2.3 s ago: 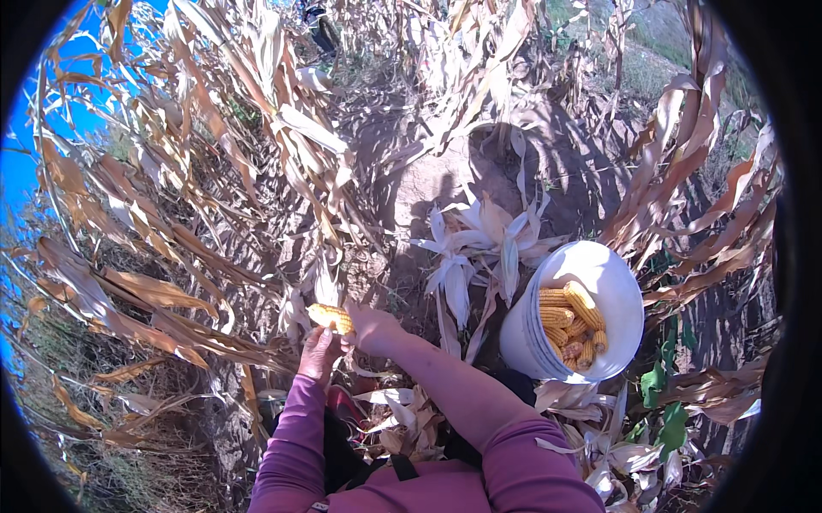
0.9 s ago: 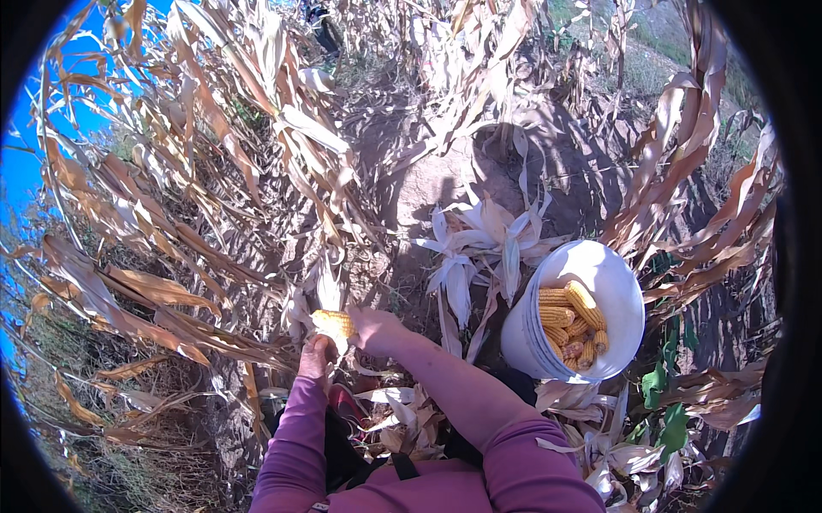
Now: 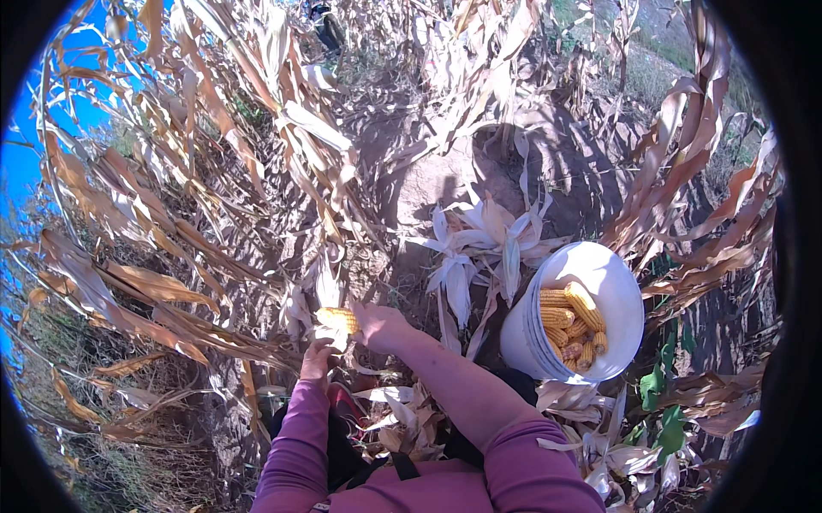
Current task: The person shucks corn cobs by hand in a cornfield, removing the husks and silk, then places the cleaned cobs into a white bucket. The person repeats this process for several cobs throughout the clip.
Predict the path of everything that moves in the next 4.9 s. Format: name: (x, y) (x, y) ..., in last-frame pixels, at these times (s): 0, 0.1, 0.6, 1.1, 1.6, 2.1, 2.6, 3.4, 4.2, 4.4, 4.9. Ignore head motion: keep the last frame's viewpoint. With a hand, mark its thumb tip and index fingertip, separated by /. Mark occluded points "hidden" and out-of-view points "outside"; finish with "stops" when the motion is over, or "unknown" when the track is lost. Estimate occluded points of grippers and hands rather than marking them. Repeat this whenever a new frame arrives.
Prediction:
left hand: (329, 348)/(333, 347) (329, 350)/(333, 346) (328, 348)/(334, 344) (327, 324)/(346, 318) (330, 313)/(339, 310) (301, 310)/(324, 300) (320, 318)/(328, 304) (339, 324)/(342, 313) (333, 319)/(340, 314) (328, 317)/(338, 313) (330, 320)/(347, 313)
right hand: (355, 337)/(360, 310) (355, 337)/(360, 310) (357, 339)/(358, 310) (353, 338)/(353, 304) (353, 344)/(359, 303) (346, 325)/(342, 317) (348, 334)/(350, 316) (356, 326)/(358, 319) (369, 306)/(373, 304) (368, 304)/(380, 307) (345, 325)/(363, 318)

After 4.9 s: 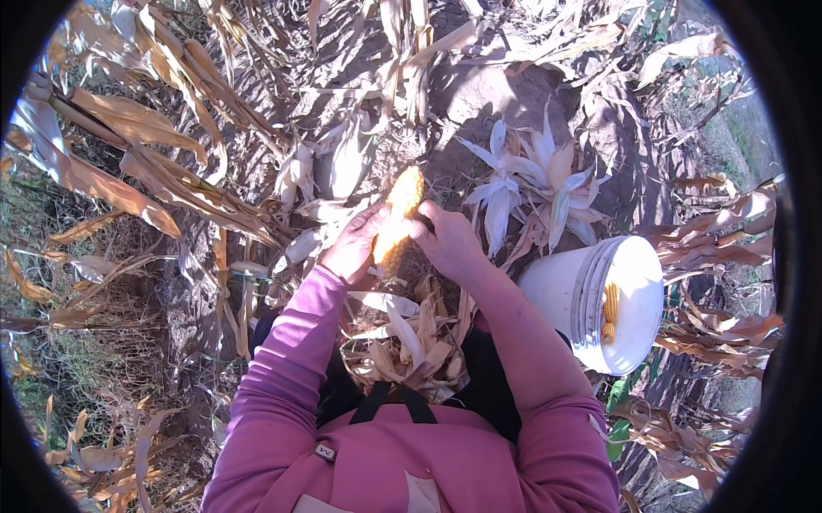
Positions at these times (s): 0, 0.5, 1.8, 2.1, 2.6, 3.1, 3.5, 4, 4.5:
yellow husked corn cob: (398, 218) (396, 217) (411, 232) (404, 224) (388, 230) (396, 245) (392, 249) (361, 219) (571, 201)
left hand: (384, 209)/(401, 206) (380, 208)/(391, 205) (412, 246)/(410, 223) (400, 234)/(399, 215) (375, 220)/(392, 209) (386, 228)/(401, 222) (384, 231)/(405, 225) (349, 201)/(363, 197) (394, 233)/(396, 222)
right hand: (405, 224)/(423, 219) (448, 196)/(455, 201) (426, 219)/(429, 202) (466, 181)/(472, 185) (446, 190)/(441, 178) (443, 204)/(438, 195) (440, 207)/(443, 204) (427, 214)/(436, 213) (582, 179)/(587, 180)

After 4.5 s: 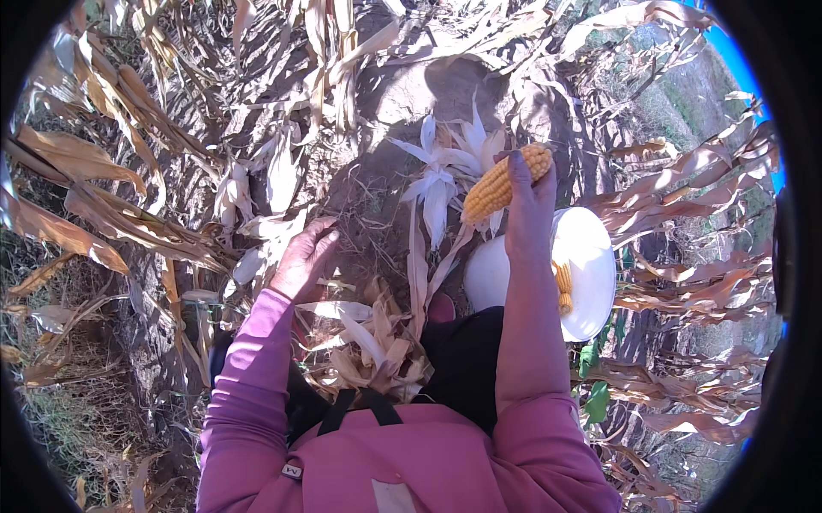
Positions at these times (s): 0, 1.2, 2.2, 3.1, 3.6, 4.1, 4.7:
corn ear with pale husk: (250, 264) (250, 264) (250, 264) (244, 276) (264, 262) (255, 186) (343, 180)
left hand: (335, 239)/(336, 228) (335, 273)/(340, 268) (379, 324)/(411, 322) (266, 274)/(260, 259) (286, 274)/(269, 262) (230, 191)/(246, 180) (339, 235)/(317, 200)
right hand: (515, 160)/(520, 161) (537, 298)/(540, 277) (397, 329)/(390, 319) (402, 300)/(397, 283) (377, 317)/(378, 301) (318, 231)/(315, 200) (359, 159)/(353, 154)

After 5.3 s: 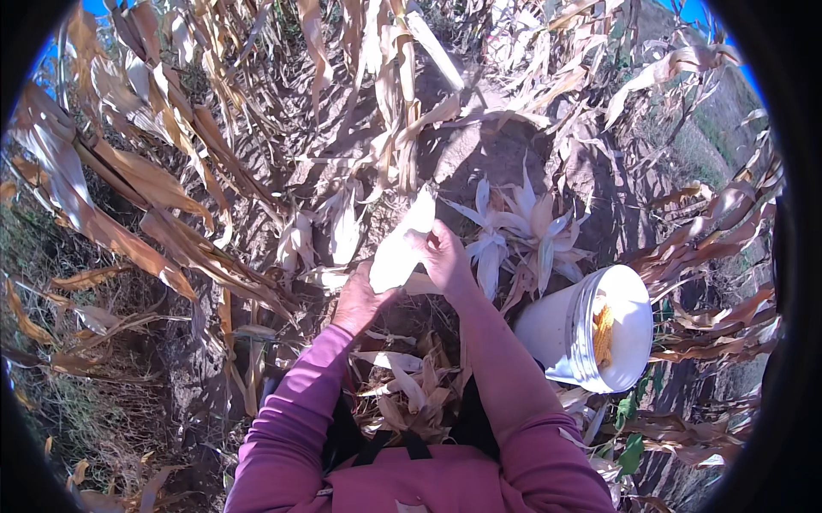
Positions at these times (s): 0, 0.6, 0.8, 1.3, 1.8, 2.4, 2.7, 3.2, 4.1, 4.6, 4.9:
corn ear with pale husk: (402, 245) (397, 244) (391, 263) (340, 238) (395, 257) (403, 262) (408, 266) (403, 286) (350, 261) (351, 269) (374, 277)
left hand: (399, 290)/(379, 266) (398, 277)/(387, 256) (371, 264)/(391, 261) (346, 251)/(346, 236) (396, 283)/(389, 256) (398, 294)/(398, 268) (398, 302)/(402, 271) (387, 317)/(399, 281) (296, 239)/(318, 251) (333, 247)/(335, 251) (346, 250)/(358, 260)
right hand: (411, 236)/(410, 228) (407, 237)/(401, 231) (413, 240)/(405, 234) (370, 352)/(370, 338) (414, 243)/(413, 234) (422, 246)/(415, 247) (424, 240)/(413, 247) (417, 248)/(408, 257) (497, 216)/(487, 214) (451, 240)/(461, 217) (388, 306)/(401, 266)

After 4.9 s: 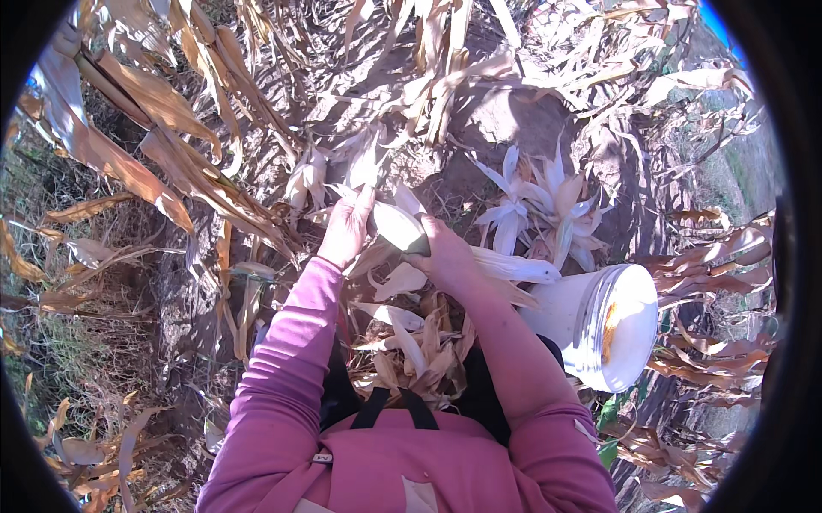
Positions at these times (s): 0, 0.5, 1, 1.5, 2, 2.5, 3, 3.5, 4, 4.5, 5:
corn ear with pale husk: (396, 226) (406, 220) (406, 222) (396, 221) (409, 239) (408, 242) (419, 238) (417, 243) (424, 242) (425, 234) (423, 248)
left hand: (370, 192)/(381, 204) (383, 198)/(387, 202) (382, 199)/(382, 202) (381, 205)/(383, 204) (398, 228)/(405, 220) (403, 230)/(412, 228) (417, 229)/(416, 219) (409, 226)/(409, 225) (419, 229)/(419, 229) (411, 216)/(417, 217) (393, 210)/(398, 208)
right hand: (406, 260)/(425, 219) (410, 255)/(435, 216) (411, 255)/(433, 219) (401, 265)/(423, 229) (419, 228)/(420, 222) (421, 229)/(422, 228) (431, 217)/(429, 223) (421, 225)/(424, 222) (444, 218)/(445, 221) (453, 201)/(443, 203) (431, 221)/(429, 225)

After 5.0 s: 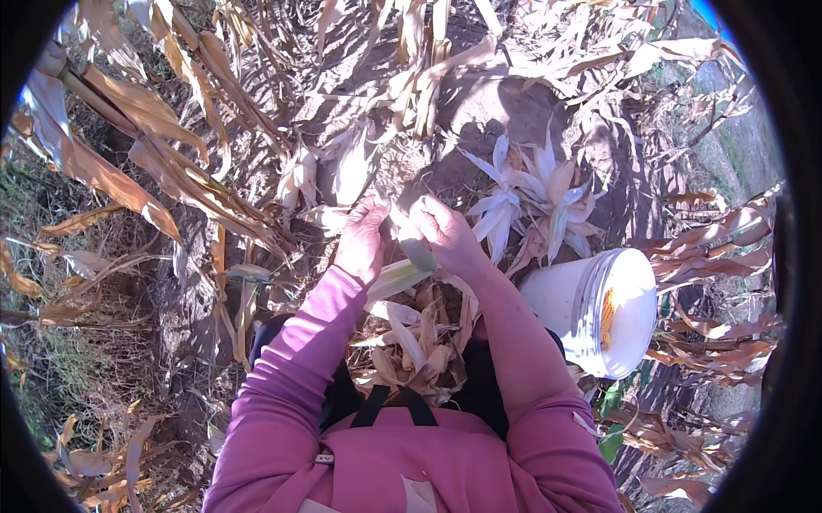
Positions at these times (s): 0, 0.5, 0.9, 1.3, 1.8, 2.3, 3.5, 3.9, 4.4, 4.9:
corn ear with pale husk: (412, 240) (323, 205) (337, 213) (391, 213) (397, 217) (392, 213) (510, 207) (484, 214) (444, 226) (415, 206)
left hand: (380, 204)/(385, 201) (255, 174)/(266, 174) (291, 163)/(296, 164) (350, 172)/(364, 165) (376, 191)/(380, 190) (362, 186)/(363, 181) (378, 221)/(385, 218) (414, 234)/(399, 192) (447, 259)/(431, 227) (419, 219)/(424, 207)
right hand: (419, 212)/(417, 217) (466, 220)/(463, 229) (463, 218)/(469, 203) (395, 264)/(417, 224) (406, 259)/(425, 223) (390, 258)/(409, 225) (562, 174)/(540, 179) (520, 171)/(497, 182) (489, 179)/(470, 184) (486, 180)/(473, 195)

